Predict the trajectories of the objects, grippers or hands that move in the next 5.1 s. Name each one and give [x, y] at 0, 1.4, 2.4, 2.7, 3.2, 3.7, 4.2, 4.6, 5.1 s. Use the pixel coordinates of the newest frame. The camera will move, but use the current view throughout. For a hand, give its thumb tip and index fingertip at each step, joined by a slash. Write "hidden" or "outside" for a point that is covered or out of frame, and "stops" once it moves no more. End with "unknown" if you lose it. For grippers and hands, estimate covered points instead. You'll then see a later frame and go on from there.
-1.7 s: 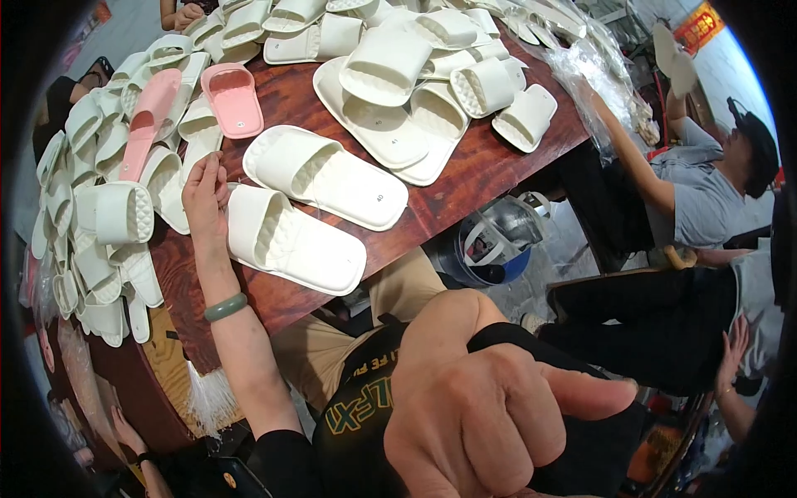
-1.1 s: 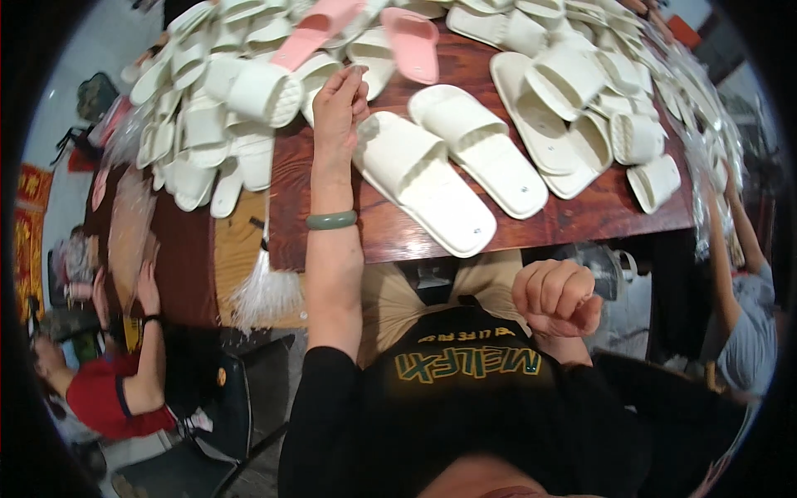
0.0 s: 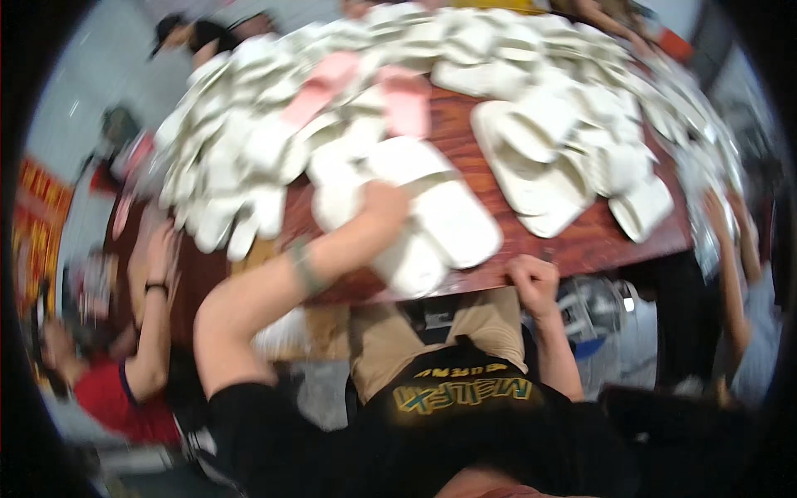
white slipper: [380, 237] [248, 251] stops
white slipper: [438, 199] [214, 266] [215, 273] stops
white slipper: hidden hidden [449, 236] [436, 237] [441, 240] [441, 240] [441, 240] [441, 240] [433, 239]
thin plastic tag fastener: hidden hidden hidden hidden [455, 292] [488, 258] [483, 262] [476, 258] hidden
left hand: [399, 213]/[389, 209] [261, 251]/[259, 243] [393, 225]/[379, 242] [367, 196]/[371, 209] [432, 247]/[463, 261] [381, 182]/[403, 179] [381, 173]/[385, 183] [382, 171]/[383, 182] [367, 166]/[377, 187]
right hand: [514, 264]/[516, 276] [624, 140]/[625, 136] [488, 234]/[481, 202] [483, 251]/[483, 216] [474, 308]/[464, 299] [502, 267]/[496, 255] [499, 273]/[493, 259] [492, 267]/[485, 258] [444, 229]/[445, 224]

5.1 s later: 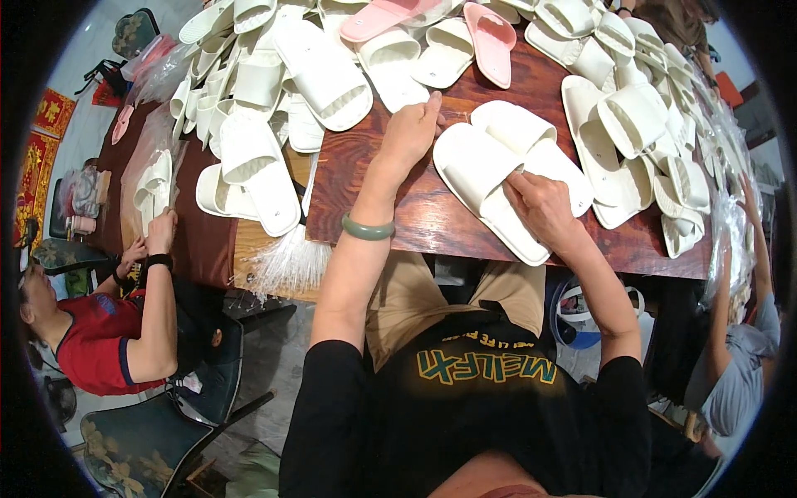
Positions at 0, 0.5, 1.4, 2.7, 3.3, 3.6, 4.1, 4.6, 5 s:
white slipper: [533, 152] [533, 152] [533, 152] [528, 148] [552, 157] stops
thin plastic tag fastener: hidden hidden hidden [479, 108] [488, 83] [490, 83] [489, 86] stops
left hand: [438, 96]/[438, 122] [465, 101]/[454, 116] [464, 80]/[466, 85] [489, 90]/[494, 95] [483, 77]/[491, 81] [475, 76]/[482, 82] [481, 82]/[485, 88] [482, 83]/[486, 92] [484, 87]/[485, 96]
right hand: [510, 186]/[513, 181] [505, 179]/[509, 176] [568, 238]/[569, 206] [537, 158]/[529, 147] [487, 90]/[486, 83] [501, 91]/[498, 85] [500, 92]/[500, 84] [503, 97]/[501, 90] [506, 97]/[505, 91]

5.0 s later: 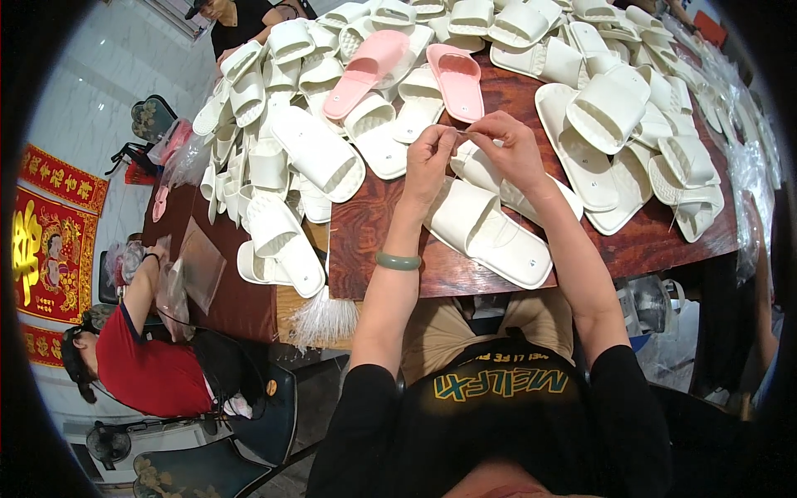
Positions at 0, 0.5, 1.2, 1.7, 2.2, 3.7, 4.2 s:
white slipper: [487, 230] [487, 230] [487, 230] [487, 230] [487, 230] [454, 222] [261, 188]
white slipper: [517, 187] [517, 187] [517, 187] [517, 187] [517, 187] [487, 176] [296, 179]
left hand: [452, 133]/[458, 140] [452, 132]/[458, 138] [462, 137]/[464, 144] [460, 138]/[464, 144] [462, 138]/[464, 145] [464, 174]/[465, 168] [247, 186]/[250, 180]
right hand: [474, 136]/[472, 131] [473, 139]/[469, 133] [476, 140]/[475, 135] [474, 141]/[471, 136] [474, 140]/[472, 135] [516, 113]/[514, 112] [499, 130]/[499, 129]

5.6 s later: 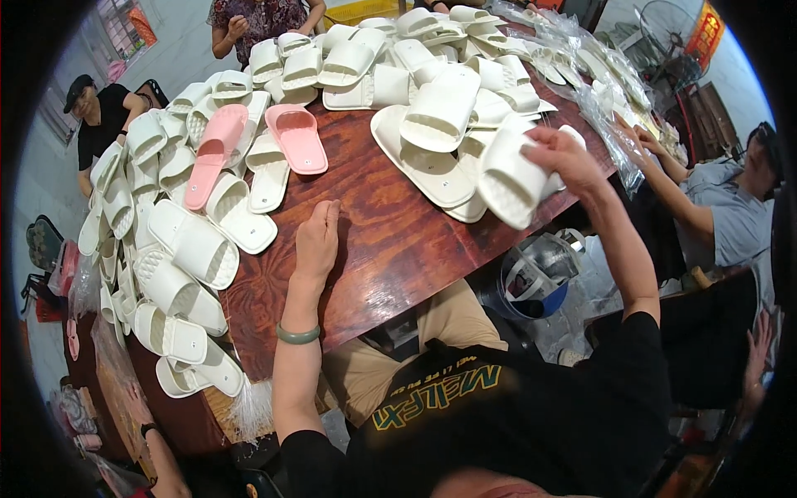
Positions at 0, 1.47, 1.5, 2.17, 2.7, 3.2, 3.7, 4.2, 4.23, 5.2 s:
white slipper: [513, 174] [346, 278] [347, 278] [356, 280] [371, 300] [361, 270] stops
white slipper: [555, 162] [383, 215] stops
thin plastic tag fastener: hidden hidden hidden hidden hidden [368, 331] [428, 329] [422, 252] [421, 252] [380, 246]
left hand: [335, 205]/[336, 207] [290, 250]/[282, 273] [294, 250]/[284, 273] [281, 249]/[289, 260] [315, 253]/[320, 248] [323, 332]/[346, 301] [355, 320]/[380, 307] [271, 211]/[279, 208] [275, 211]/[283, 212] [288, 224]/[292, 229]
right hand: [523, 150]/[515, 145] [387, 197]/[380, 192] [389, 199]/[382, 195] [404, 197]/[392, 194] [351, 294]/[335, 282] [369, 334]/[344, 326] [460, 326]/[449, 317] [441, 250]/[437, 244] [440, 249]/[436, 243] [401, 243]/[395, 237]

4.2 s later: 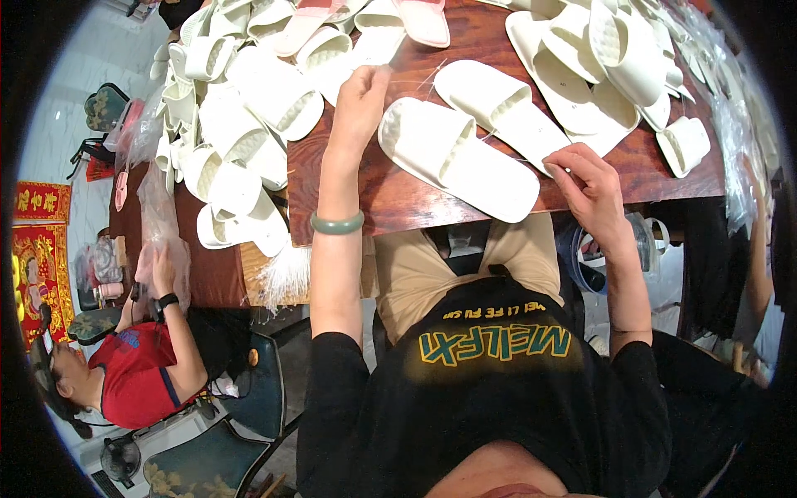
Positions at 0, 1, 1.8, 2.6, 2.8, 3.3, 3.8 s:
thin plastic tag fastener: [536, 163] [490, 140] hidden hidden [411, 104] [438, 128] [436, 121]
left hand: [382, 66]/[389, 71] [390, 87]/[392, 95] [415, 92]/[415, 89] [426, 89]/[427, 94] [406, 97]/[407, 99] [401, 99]/[406, 100] [392, 94]/[396, 94]
right hand: [557, 170]/[555, 161] [515, 146]/[510, 136] [476, 143]/[482, 144] [475, 145]/[479, 141] [473, 146]/[477, 142] [484, 153]/[485, 146] [492, 161]/[491, 153]

